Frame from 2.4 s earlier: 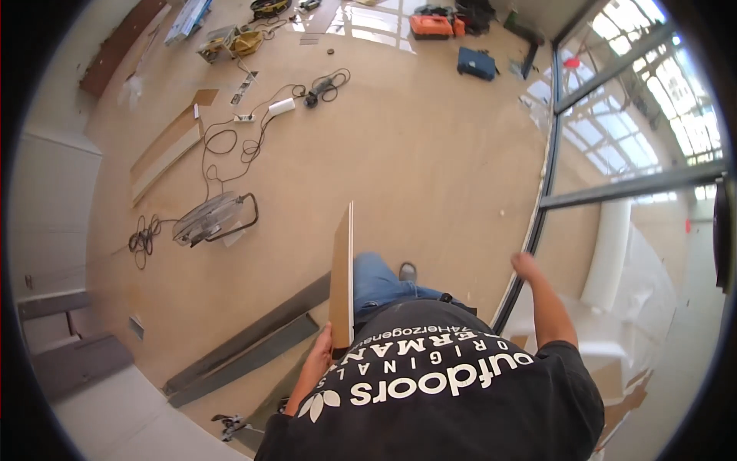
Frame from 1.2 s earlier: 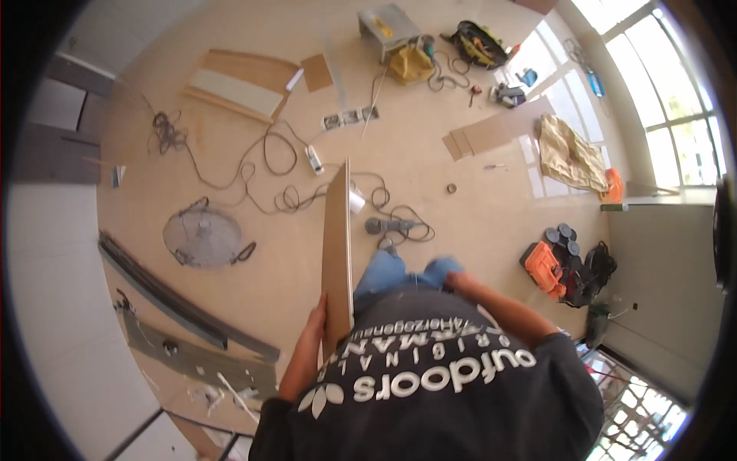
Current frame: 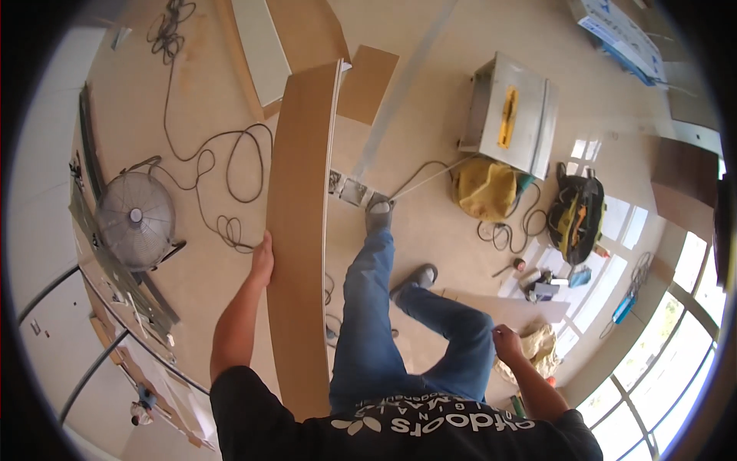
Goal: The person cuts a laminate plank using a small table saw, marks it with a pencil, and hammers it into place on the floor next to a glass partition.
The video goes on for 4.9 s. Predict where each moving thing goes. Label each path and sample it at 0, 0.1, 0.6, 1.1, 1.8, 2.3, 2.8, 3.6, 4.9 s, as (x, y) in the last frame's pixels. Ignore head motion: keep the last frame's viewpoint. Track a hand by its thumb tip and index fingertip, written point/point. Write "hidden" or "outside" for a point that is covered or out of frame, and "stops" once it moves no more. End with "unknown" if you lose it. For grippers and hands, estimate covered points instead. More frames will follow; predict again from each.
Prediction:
long wood-look laminate plank: (299, 230) (300, 215) (308, 154) (317, 178) (324, 156) (324, 123) stops
thin white strip: (432, 176) (432, 176) (432, 176) (444, 184) (530, 222) (569, 236) (569, 236) (569, 236) hidden
left hand: (266, 235)/(277, 245) (272, 204)/(282, 215) (303, 169)/(305, 179) (309, 180)/(304, 182) (325, 225)/(325, 223) (408, 208)/(409, 196) (439, 211)/(446, 208) (467, 172)/(472, 168) (468, 169)/(475, 164)
right hand: (493, 331)/(493, 331) (500, 311)/(501, 312) (516, 243)/(515, 243) (422, 189)/(421, 187) (549, 226)/(540, 223) (499, 241)/(502, 233) (490, 244)/(490, 246) (514, 188)/(521, 195) (527, 62)/(528, 65)

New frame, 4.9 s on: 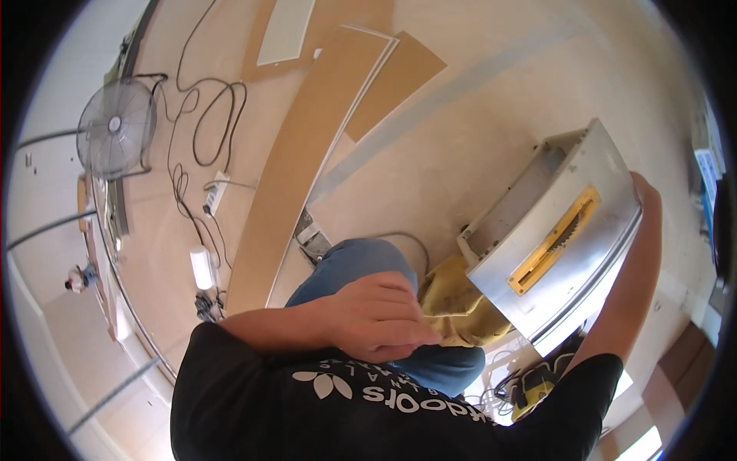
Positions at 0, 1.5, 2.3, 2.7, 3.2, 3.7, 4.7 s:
long wood-look laminate plank: (291, 167) (297, 181) (222, 170) (402, 352) (631, 352) (645, 284) (632, 260)
small silver table saw with yellow dust bag: (558, 236) (562, 238) (540, 251) stops
left hand: (419, 328)/(437, 332) (284, 214)/(264, 197) (160, 207)/(164, 185) unknown
right hand: (629, 173)/(626, 178) (561, 328)/(560, 321) (531, 391)/(539, 380) (584, 455)/(606, 427) (618, 420)/(623, 411) (642, 356)/(642, 353) (630, 332)/(630, 324)

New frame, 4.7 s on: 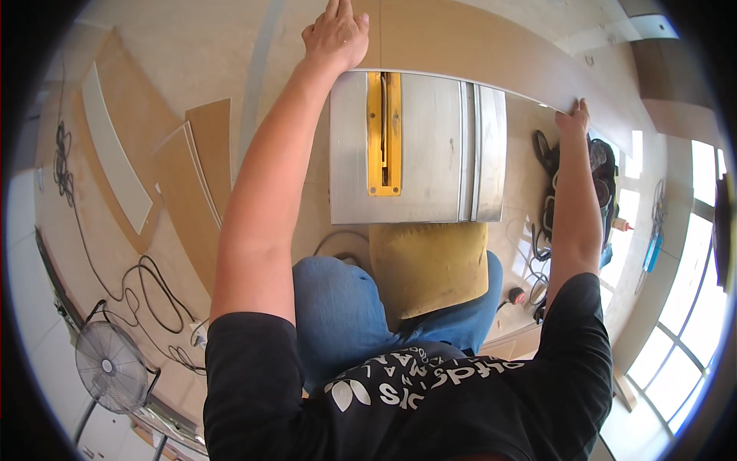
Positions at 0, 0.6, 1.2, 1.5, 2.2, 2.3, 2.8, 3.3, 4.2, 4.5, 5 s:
long wood-look laminate plank: (495, 51) (500, 54) (510, 59) (498, 60) (493, 64) (506, 68) (507, 75) (507, 84) (504, 107) (509, 119) (507, 131)
right hand: (582, 100)/(575, 95) (581, 102)/(578, 98) (584, 105)/(581, 101) (579, 105)/(578, 101) (578, 110)/(575, 107) (580, 112)/(577, 109) (581, 118)/(578, 115) (579, 121)/(576, 118) (579, 137)/(577, 136) (579, 144)/(577, 142) (580, 151)/(578, 149)

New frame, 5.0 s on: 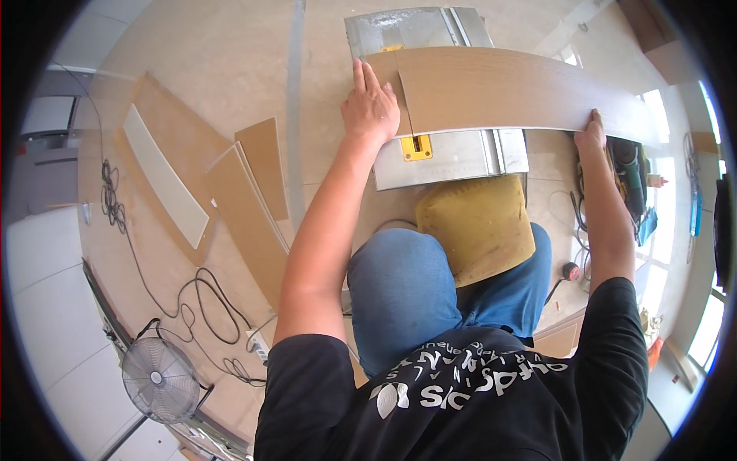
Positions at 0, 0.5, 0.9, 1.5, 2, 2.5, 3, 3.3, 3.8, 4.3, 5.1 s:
long wood-look laminate plank: (509, 90) (514, 96) (512, 101) (531, 114) (604, 270) (580, 358) (579, 338) (607, 314) stops
small rectangular laminate piece: hidden hidden (385, 106) (396, 115) (345, 140) (360, 135) (355, 144) (353, 142) (369, 71) (371, 41) (372, 44)
left hand: (387, 87)/(362, 67) (389, 94)/(364, 74) (390, 102)/(364, 82) (394, 117)/(374, 94) (350, 129)/(333, 126) (370, 131)/(362, 137) (345, 145)/(331, 137) (346, 132)/(336, 124) (371, 70)/(350, 61) (370, 36)/(347, 24) (370, 37)/(349, 25)
right hand: (593, 108)/(591, 108) (593, 112)/(593, 113) (593, 115)/(593, 118) (608, 127)/(604, 129) (640, 256)/(634, 254) (625, 353)/(619, 347) (576, 351)/(571, 349) (585, 324)/(586, 324) (543, 234)/(548, 222) (520, 232)/(522, 218) (521, 232)/(523, 218)

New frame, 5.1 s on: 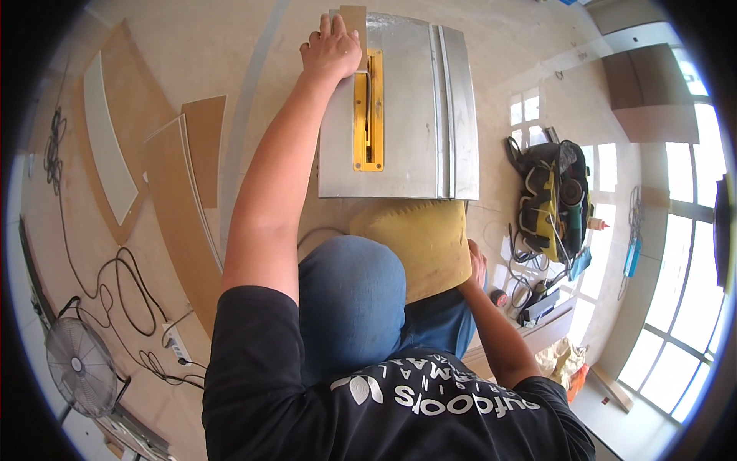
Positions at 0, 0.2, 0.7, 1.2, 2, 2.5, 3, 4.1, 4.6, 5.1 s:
long wood-look laminate plank: (184, 219) (184, 219) (184, 219) (184, 219) (184, 219) (184, 219) (184, 219) (217, 264) (206, 263) (212, 263)
small rectangular laminate piece: (351, 40) (353, 41) (351, 48) (352, 69) (354, 108) (356, 117) (286, 184) (170, 301) stops
left hand: (352, 32)/(335, 16) (353, 33)/(336, 16) (352, 42)/(335, 24) (352, 66)/(335, 46) (350, 106)/(330, 81) (351, 119)/(331, 92) (304, 186)/(287, 174) (224, 282)/(195, 296) (219, 291)/(197, 306) (217, 297)/(212, 296)
right hand: (455, 256)/(459, 243) (455, 256)/(459, 243) (454, 256)/(457, 244) (454, 256)/(457, 244) (454, 255)/(457, 243) (456, 254)/(459, 241) (460, 249)/(474, 229) (476, 250)/(481, 244) (479, 253)/(478, 250) (473, 253)/(472, 250)

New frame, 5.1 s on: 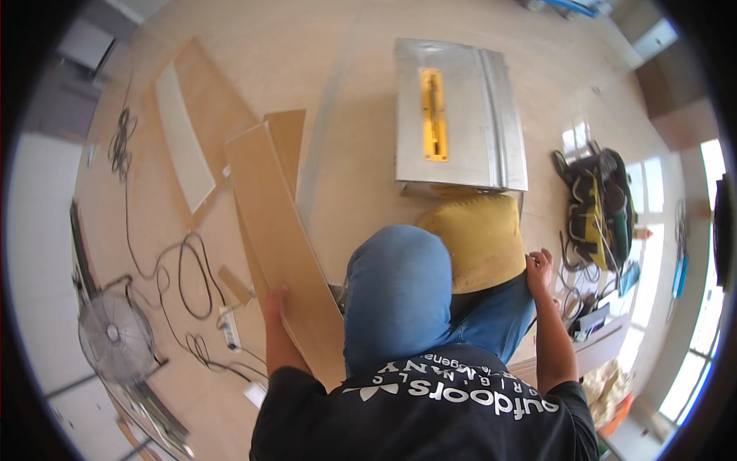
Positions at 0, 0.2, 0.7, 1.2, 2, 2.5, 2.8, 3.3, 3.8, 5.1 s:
long wood-look laminate plank: (290, 259) (300, 251) (274, 139) (520, 83) (461, 59) (468, 61) (464, 64) (465, 65) (467, 65) (475, 79)
left hand: (292, 286)/(287, 286) (283, 281)/(280, 281) (201, 161)/(219, 157) (308, 100)/(361, 117) (378, 74)/(373, 72) (397, 77)/(392, 75) (396, 77)/(392, 76) (396, 79)/(390, 78) (395, 79)/(391, 79) (396, 96)/(390, 93)
right hand: (536, 259)/(535, 257) (561, 250)/(562, 244) (507, 207)/(492, 166) (620, 146)/(615, 126) (538, 94)/(538, 94) (527, 100)/(527, 104) (528, 102)/(528, 106) (527, 101)/(527, 105) (526, 104)/(527, 108) (530, 116)/(528, 123)

